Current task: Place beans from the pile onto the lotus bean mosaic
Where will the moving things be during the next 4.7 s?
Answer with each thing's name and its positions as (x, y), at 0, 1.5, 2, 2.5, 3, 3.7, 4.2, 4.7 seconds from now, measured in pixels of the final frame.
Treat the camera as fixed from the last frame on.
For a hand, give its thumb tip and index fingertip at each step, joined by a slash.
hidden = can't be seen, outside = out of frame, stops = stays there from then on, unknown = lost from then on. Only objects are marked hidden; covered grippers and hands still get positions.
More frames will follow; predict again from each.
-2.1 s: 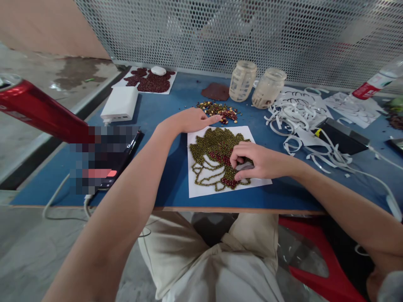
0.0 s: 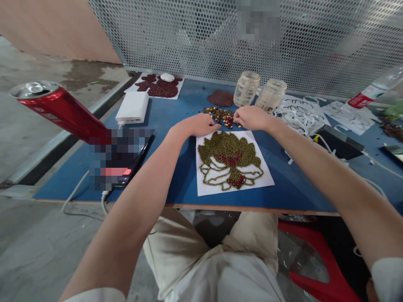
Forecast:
right hand: (234, 121)/(236, 125) (246, 170)/(247, 173) (245, 173)/(246, 178) (242, 180)/(247, 182) (244, 178)/(246, 183) (241, 179)/(249, 174) (243, 177)/(250, 172) (242, 172)/(251, 168)

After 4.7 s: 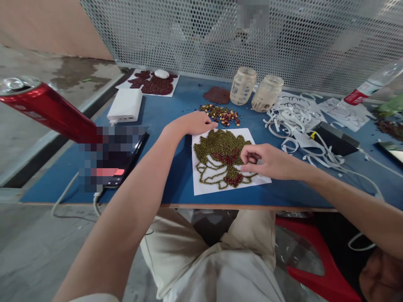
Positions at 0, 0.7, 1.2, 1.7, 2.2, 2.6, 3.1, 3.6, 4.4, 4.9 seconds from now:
lotus bean mosaic on white paper: (226, 159) (226, 159) (226, 159) (226, 159) (229, 155) (228, 154) (231, 155) (243, 140) (242, 132) (239, 139)
left hand: (217, 126)/(202, 127) (216, 127)/(202, 127) (216, 128)/(202, 128) (223, 130)/(204, 130) (225, 127)/(212, 130) (223, 128)/(216, 131) (218, 137)/(215, 136) (223, 112)/(220, 119) (228, 125)/(226, 115) (222, 134)/(227, 119)
right hand: (239, 170)/(247, 166) (238, 168)/(250, 161) (239, 177)/(247, 168) (243, 137)/(259, 143) (255, 121)/(258, 115) (247, 134)/(252, 118) (245, 143)/(243, 136) (256, 126)/(258, 120) (260, 123)/(260, 117) (257, 128)/(256, 122)

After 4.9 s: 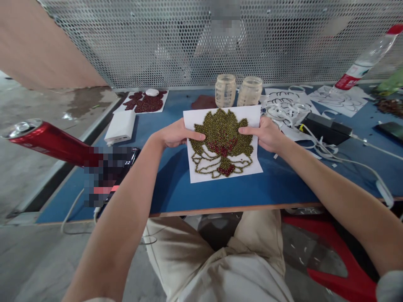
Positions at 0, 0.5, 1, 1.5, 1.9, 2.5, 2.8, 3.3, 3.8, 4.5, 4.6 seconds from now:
lotus bean mosaic on white paper: (223, 143) (218, 167) (216, 170) stops
left hand: (205, 142)/(210, 126) (202, 143)/(207, 139) (207, 142)/(204, 146) (207, 142)/(204, 146) (207, 141)/(204, 146) (206, 143)/(206, 146) stops
right hand: (237, 131)/(238, 125) (225, 154)/(227, 146) (238, 172)/(240, 175) (236, 179)/(239, 181) (238, 178)/(243, 181) (232, 160)/(234, 163) (225, 167)/(226, 170) (224, 167)/(225, 172) (223, 171)/(225, 173) (224, 162)/(228, 165) (225, 159)/(228, 162)

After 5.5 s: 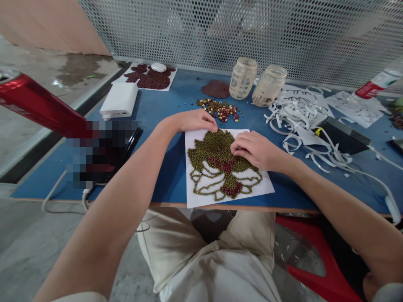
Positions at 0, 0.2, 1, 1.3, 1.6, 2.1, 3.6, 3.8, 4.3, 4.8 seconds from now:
right hand: (234, 151)/(235, 157) (233, 153)/(234, 159) (231, 152)/(235, 151) (229, 155)/(236, 150) (229, 150)/(238, 144) (233, 144)/(237, 138) (227, 157)/(227, 131) (228, 156)/(227, 132) (229, 147)/(229, 127) (225, 156)/(227, 130)

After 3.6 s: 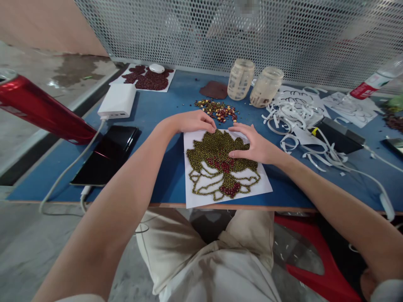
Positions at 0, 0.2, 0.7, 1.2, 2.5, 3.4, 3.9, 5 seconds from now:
left hand: (214, 133)/(215, 136) (215, 133)/(214, 136) (215, 133)/(214, 137) (214, 133)/(214, 136) (209, 119)/(203, 122) (212, 119)/(207, 121) (210, 117)/(206, 120) (210, 124)/(205, 132)
right hand: (226, 157)/(225, 131) (226, 157)/(225, 132) (227, 147)/(227, 128) (224, 157)/(226, 131) (195, 174)/(206, 138) (193, 176)/(210, 139) (192, 176)/(208, 139) (232, 117)/(231, 117)

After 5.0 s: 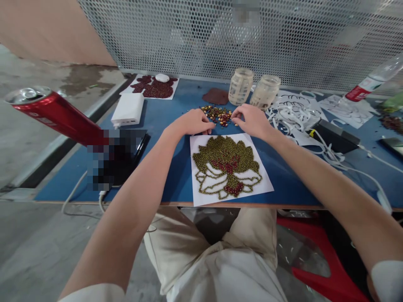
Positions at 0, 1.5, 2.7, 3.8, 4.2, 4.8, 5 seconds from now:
lotus bean mosaic on white paper: (227, 166) (224, 163) (235, 165) (239, 168) stops
left hand: (214, 128)/(209, 135) (217, 137)/(212, 138) (228, 144)/(219, 143) (220, 134)/(217, 138) (212, 118)/(210, 121) (209, 126)/(212, 124) (206, 129)/(207, 130)
right hand: (233, 121)/(233, 121) (242, 141)/(243, 143) (239, 153)/(241, 155) (220, 164)/(222, 165) (219, 165)/(223, 164) (227, 118)/(225, 119) (220, 114)/(219, 115)

